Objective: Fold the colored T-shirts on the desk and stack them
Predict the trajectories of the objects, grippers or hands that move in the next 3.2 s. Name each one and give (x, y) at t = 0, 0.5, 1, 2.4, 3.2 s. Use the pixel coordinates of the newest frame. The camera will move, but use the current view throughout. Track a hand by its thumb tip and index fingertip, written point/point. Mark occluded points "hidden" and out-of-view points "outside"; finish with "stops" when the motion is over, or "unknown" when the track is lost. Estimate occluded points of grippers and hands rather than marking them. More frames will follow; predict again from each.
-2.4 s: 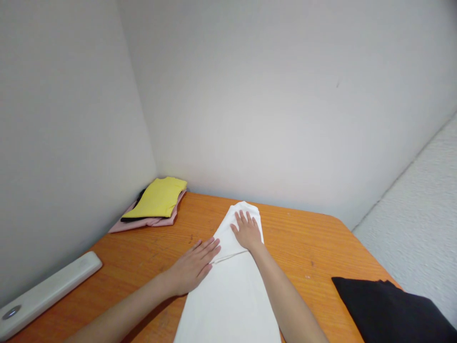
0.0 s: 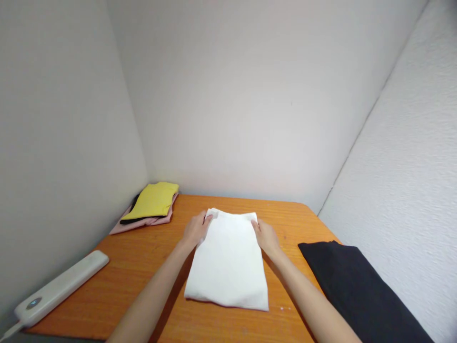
white T-shirt: (228, 259) (229, 251) (231, 238) (278, 301) (376, 295)
left hand: (211, 217)/(209, 220) (213, 211)/(211, 213) (227, 253)/(227, 240) (265, 242)/(252, 242) (361, 245)/(352, 234)
right hand: (254, 223)/(254, 229) (253, 219)/(256, 224) (230, 261)/(239, 241) (316, 307)/(328, 309) (416, 315)/(422, 312)

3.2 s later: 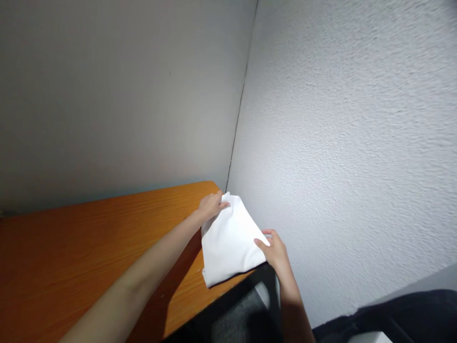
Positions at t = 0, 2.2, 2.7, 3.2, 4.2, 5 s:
white T-shirt: (231, 243) (222, 239) stops
yellow T-shirt: hidden outside outside (46, 300) outside outside
left hand: (229, 207)/(226, 200) outside outside outside outside unknown

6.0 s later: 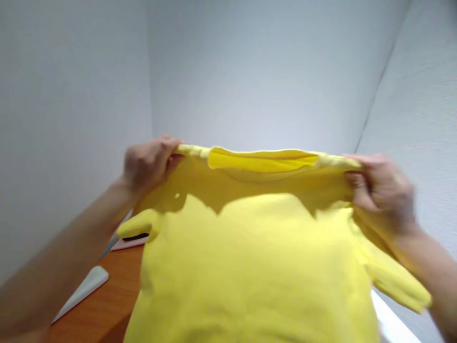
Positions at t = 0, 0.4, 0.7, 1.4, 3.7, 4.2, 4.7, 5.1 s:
yellow T-shirt: (257, 262) (243, 248) (243, 252) (253, 274) (229, 271) (219, 278) (218, 286) (215, 276)
left hand: (176, 158)/(170, 146) (228, 201)/(225, 196) (228, 215)/(223, 208) (242, 226)/(237, 216) unknown

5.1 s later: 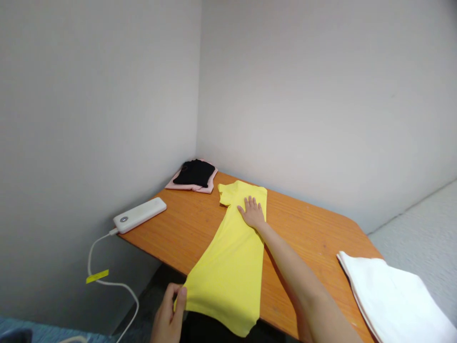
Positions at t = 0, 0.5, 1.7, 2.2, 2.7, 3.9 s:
yellow T-shirt: (234, 255) (241, 248) (249, 232) (247, 239) (243, 245) (247, 258)
left hand: (186, 290)/(185, 299) (201, 266)/(198, 255) unknown

